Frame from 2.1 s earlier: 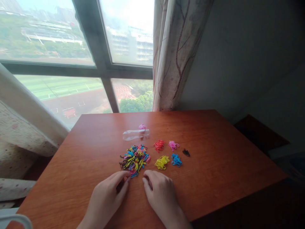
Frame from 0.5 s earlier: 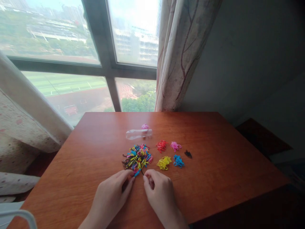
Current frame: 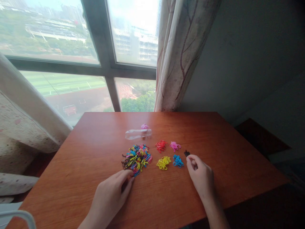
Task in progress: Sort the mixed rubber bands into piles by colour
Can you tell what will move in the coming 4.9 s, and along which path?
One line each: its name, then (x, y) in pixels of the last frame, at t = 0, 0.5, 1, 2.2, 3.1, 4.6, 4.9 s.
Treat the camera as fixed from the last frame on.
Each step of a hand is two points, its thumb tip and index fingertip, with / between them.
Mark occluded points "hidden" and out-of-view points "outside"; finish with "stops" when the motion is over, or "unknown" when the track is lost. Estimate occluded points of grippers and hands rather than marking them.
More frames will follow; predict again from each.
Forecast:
blue rubber band: (136, 174) (136, 174) (136, 174) (173, 158) hidden hidden hidden
left hand: (131, 179)/(133, 178) (131, 179)/(132, 178) (131, 179)/(132, 179) (167, 163)/(167, 165) (131, 174)/(134, 172) (133, 179)/(135, 180) (133, 181)/(137, 180)
right hand: (188, 159)/(187, 160) (193, 160)/(192, 160) (176, 165)/(173, 165) (157, 183)/(153, 184) (151, 178)/(148, 173) (145, 178)/(142, 173) (146, 178)/(142, 179)

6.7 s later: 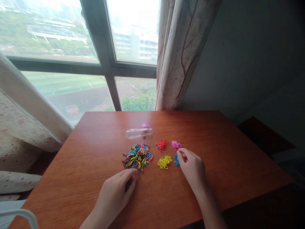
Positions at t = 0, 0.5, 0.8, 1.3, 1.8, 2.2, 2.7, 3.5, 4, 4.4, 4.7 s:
red rubber band: (142, 172) (142, 171) (143, 169) (165, 146) hidden hidden hidden hidden hidden hidden hidden
left hand: (133, 178)/(137, 176) (138, 172)/(141, 173) (138, 172)/(141, 173) (164, 146)/(165, 148) (173, 146)/(172, 146) (150, 157)/(152, 160) (163, 152)/(163, 155) (172, 145)/(172, 147) (159, 143)/(158, 145) (148, 151)/(149, 152) (133, 169)/(135, 168)
right hand: (180, 152)/(178, 153) (158, 176)/(154, 178) (157, 177)/(154, 181) (156, 179)/(152, 182) (156, 179)/(152, 182) (155, 180)/(152, 184) (156, 179)/(154, 184) (155, 180)/(151, 182) (155, 180)/(152, 184) (155, 180)/(151, 183) (151, 179)/(150, 183)

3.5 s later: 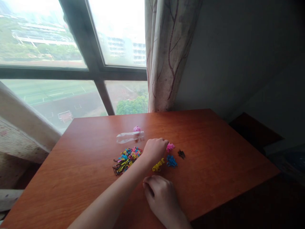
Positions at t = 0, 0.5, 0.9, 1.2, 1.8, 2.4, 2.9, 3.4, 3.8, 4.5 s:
blue rubber band: hidden hidden hidden (131, 177) (133, 176) (139, 180) (174, 165) hidden hidden hidden
yellow rubber band: hidden hidden hidden hidden hidden (132, 177) (132, 177) (132, 178) (134, 175) (156, 164)
left hand: (165, 147)/(165, 148) (152, 145)/(151, 148) (140, 155)/(141, 156) (125, 175)/(127, 174) (123, 180)/(126, 179) (124, 181)/(127, 180) (126, 182)/(129, 181) (128, 182)/(129, 181) (129, 180)/(132, 180) (152, 167)/(152, 171)
right hand: (148, 184)/(144, 187) (149, 185)/(145, 189) (148, 185)/(144, 188) (144, 184)/(143, 188) (138, 181)/(134, 182) (146, 185)/(144, 190) (176, 165)/(175, 169) (167, 170)/(166, 175) (149, 184)/(147, 189) (150, 188)/(148, 194)

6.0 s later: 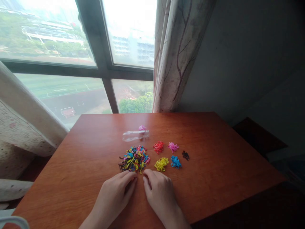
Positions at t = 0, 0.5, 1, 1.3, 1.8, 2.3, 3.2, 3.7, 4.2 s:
yellow rubber band: hidden (140, 168) (142, 170) (148, 169) (158, 165) hidden hidden hidden hidden
left hand: (134, 180)/(137, 181) (132, 179)/(136, 180) (133, 179)/(136, 181) (132, 179)/(136, 181) (133, 179)/(135, 180) (122, 171)/(123, 161) (128, 174)/(129, 175) stops
right hand: (148, 178)/(144, 179) (142, 174)/(141, 170) (147, 175)/(144, 178) (153, 173)/(150, 177) (161, 168)/(158, 169) (144, 174)/(143, 162) (146, 173)/(143, 175) (143, 176)/(140, 179) (181, 162)/(180, 163)

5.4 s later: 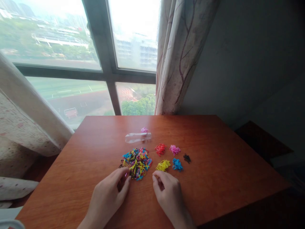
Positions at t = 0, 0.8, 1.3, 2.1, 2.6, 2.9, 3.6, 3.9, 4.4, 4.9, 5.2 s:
blue rubber band: (140, 178) (140, 178) (141, 179) (176, 160) hidden hidden hidden hidden hidden hidden hidden
black rubber band: hidden hidden hidden hidden hidden hidden (135, 178) (135, 178) (137, 178) (154, 173) (186, 159)
left hand: (129, 178)/(129, 174) (131, 178)/(133, 179) (135, 182)/(139, 181) (171, 162)/(174, 163) (156, 159)/(159, 163) (131, 171)/(132, 172) (128, 182)/(131, 180) (131, 184)/(135, 184) stops
right hand: (156, 177)/(152, 179) (149, 184)/(144, 186) (149, 183)/(145, 186) (151, 187)/(145, 187) (150, 185)/(146, 188) (149, 186)/(144, 186) (144, 184)/(141, 186) (143, 186)/(140, 187) (144, 182)/(141, 185) (159, 177)/(156, 179) (189, 163)/(188, 164)

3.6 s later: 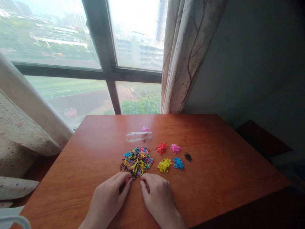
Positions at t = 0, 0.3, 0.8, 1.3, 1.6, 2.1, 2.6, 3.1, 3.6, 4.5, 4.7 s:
black rubber band: (135, 177) (135, 177) (138, 177) (155, 172) (187, 158) (189, 159) hidden hidden hidden hidden hidden
left hand: (129, 180)/(132, 179) (132, 183)/(136, 182) (131, 184)/(137, 182) (131, 183)/(135, 183) (131, 183)/(135, 183) (132, 183)/(136, 182) (136, 178)/(138, 177) (137, 174)/(139, 175) (147, 167)/(149, 167) (138, 166)/(140, 166) (130, 176)/(133, 174)
right hand: (145, 183)/(142, 185) (144, 185)/(141, 186) (145, 181)/(142, 184) (160, 176)/(157, 178) (190, 162)/(189, 163) (191, 162)/(190, 162) (162, 176)/(159, 179) (160, 179)/(157, 182) (160, 181)/(156, 186) (159, 182)/(156, 186) (155, 182)/(151, 186)

